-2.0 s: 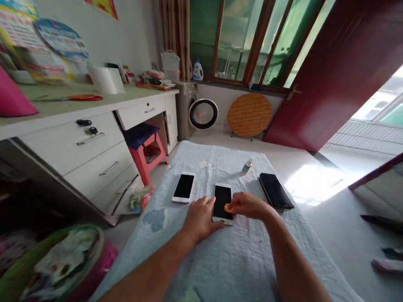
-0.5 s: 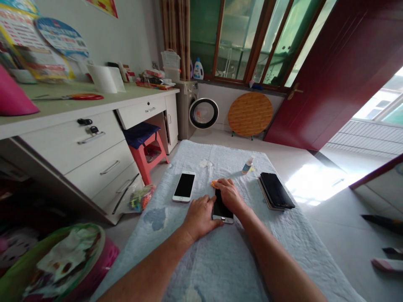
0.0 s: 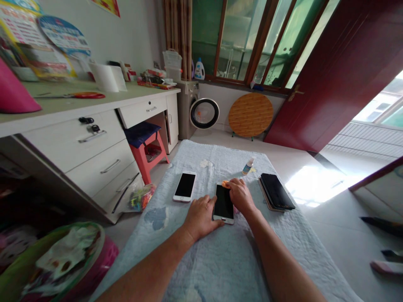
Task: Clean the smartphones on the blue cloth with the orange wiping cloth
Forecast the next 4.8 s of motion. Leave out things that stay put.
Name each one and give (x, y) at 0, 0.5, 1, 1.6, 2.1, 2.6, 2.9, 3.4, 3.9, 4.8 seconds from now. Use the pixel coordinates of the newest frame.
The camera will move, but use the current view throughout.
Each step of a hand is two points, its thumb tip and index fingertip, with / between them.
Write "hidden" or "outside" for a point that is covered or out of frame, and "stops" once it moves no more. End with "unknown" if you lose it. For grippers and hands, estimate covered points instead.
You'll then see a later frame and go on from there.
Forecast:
orange wiping cloth: (225, 184) (216, 187) (215, 204) (219, 211) (224, 187) (222, 206) (218, 214) (219, 217) (223, 215) (227, 184)
left hand: (224, 224)/(219, 201) (225, 225)/(218, 200) (223, 225)/(215, 190) (223, 226)/(218, 199) stops
right hand: (232, 189)/(224, 187) (224, 191)/(214, 191) (223, 206)/(213, 212) (226, 211)/(220, 219) (230, 191)/(222, 190) (228, 208)/(222, 213) (225, 215)/(219, 221) (226, 219)/(223, 225) (230, 216)/(224, 221) (232, 186)/(225, 185)

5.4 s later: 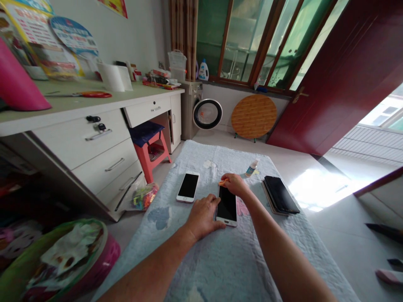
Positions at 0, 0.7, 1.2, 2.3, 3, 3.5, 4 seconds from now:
orange wiping cloth: (222, 183) (229, 184) (236, 187) (239, 221) (219, 182) (218, 189) hidden
left hand: (227, 228)/(222, 202) (227, 226)/(222, 202) (226, 225)/(222, 202) (225, 224)/(222, 202) (227, 225)/(219, 193) (227, 225)/(217, 189) (222, 221)/(216, 188)
right hand: (226, 182)/(221, 181) (235, 184)/(229, 184) (239, 191)/(235, 189) (246, 226)/(238, 227) (221, 182)/(217, 185) (220, 189)/(217, 194) (218, 209)/(216, 213)

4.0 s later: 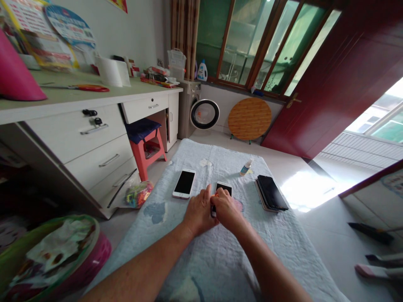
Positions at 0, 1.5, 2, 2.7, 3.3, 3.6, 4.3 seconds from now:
orange wiping cloth: hidden (227, 219) (217, 215) (224, 218) (225, 219) (230, 219) (235, 209)
left hand: (216, 217)/(212, 185) (218, 212)/(217, 197) (215, 208)/(217, 197) (215, 209)/(217, 197) (215, 208)/(217, 197) (215, 209)/(217, 197) (217, 208)/(216, 200)
right hand: (213, 205)/(211, 209) (229, 217)/(228, 218) (219, 214)/(219, 218) (226, 216)/(225, 218) (227, 216)/(225, 218) (233, 218)/(232, 219) (234, 208)/(235, 210)

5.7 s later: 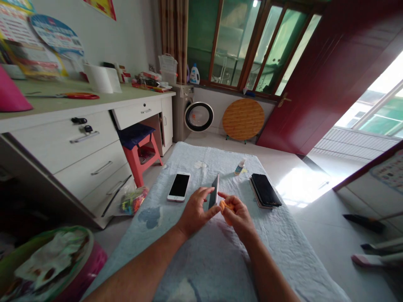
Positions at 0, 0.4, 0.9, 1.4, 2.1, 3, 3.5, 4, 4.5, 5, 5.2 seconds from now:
orange wiping cloth: (224, 206) (222, 207) (221, 208) (225, 206) (226, 207) (218, 197) (215, 198) (214, 200) (217, 216) (219, 195) (221, 191)
pink-backed smartphone with white front: (214, 193) (213, 191) (213, 193) (214, 197) (214, 201) stops
left hand: (221, 207)/(217, 190) (216, 204)/(218, 192) (207, 199)/(210, 190) (211, 208)/(211, 191) (216, 222)/(213, 201) (217, 219)/(212, 196) (217, 220)/(213, 194) (218, 221)/(214, 200) (219, 218)/(213, 201) (216, 221)/(213, 200) (216, 221)/(212, 201)
right hand: (222, 207)/(226, 207) (218, 207)/(222, 209) (217, 207)/(221, 209) (222, 206)/(224, 208) (224, 208)/(225, 208) (220, 197)/(217, 197) (216, 200)/(215, 201) (216, 201)/(213, 204) (220, 216)/(215, 218) (220, 194)/(217, 195) (221, 191)/(218, 193)

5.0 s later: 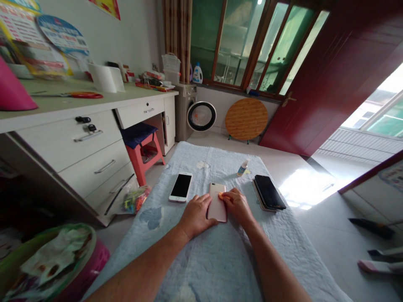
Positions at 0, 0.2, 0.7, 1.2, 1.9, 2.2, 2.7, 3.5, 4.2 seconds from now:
orange wiping cloth: (222, 196) (223, 193) (215, 184) (211, 183) (222, 186) (212, 187) (210, 193) (224, 187) (211, 194)
right hand: (223, 196)/(219, 197) (223, 192)/(220, 194) (217, 183)/(214, 188) (214, 182)/(211, 186) (223, 185)/(220, 189) (214, 187)/(210, 192) (213, 194)/(208, 197) (226, 186)/(224, 191) (214, 197)/(209, 198)

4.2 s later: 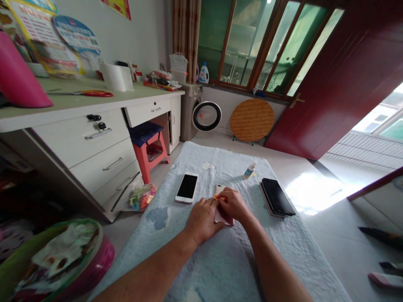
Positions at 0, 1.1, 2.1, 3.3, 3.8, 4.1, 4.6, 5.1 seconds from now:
orange wiping cloth: (218, 196) (230, 191) (222, 193) (226, 187) (233, 191) (233, 199) (235, 221) (232, 196)
right hand: (221, 199)/(215, 200) (233, 191)/(230, 194) (224, 195)/(220, 198) (228, 186)/(226, 192) (235, 190)/(232, 196) (236, 200)/(234, 207) (239, 221)/(236, 231) (234, 197)/(233, 204)

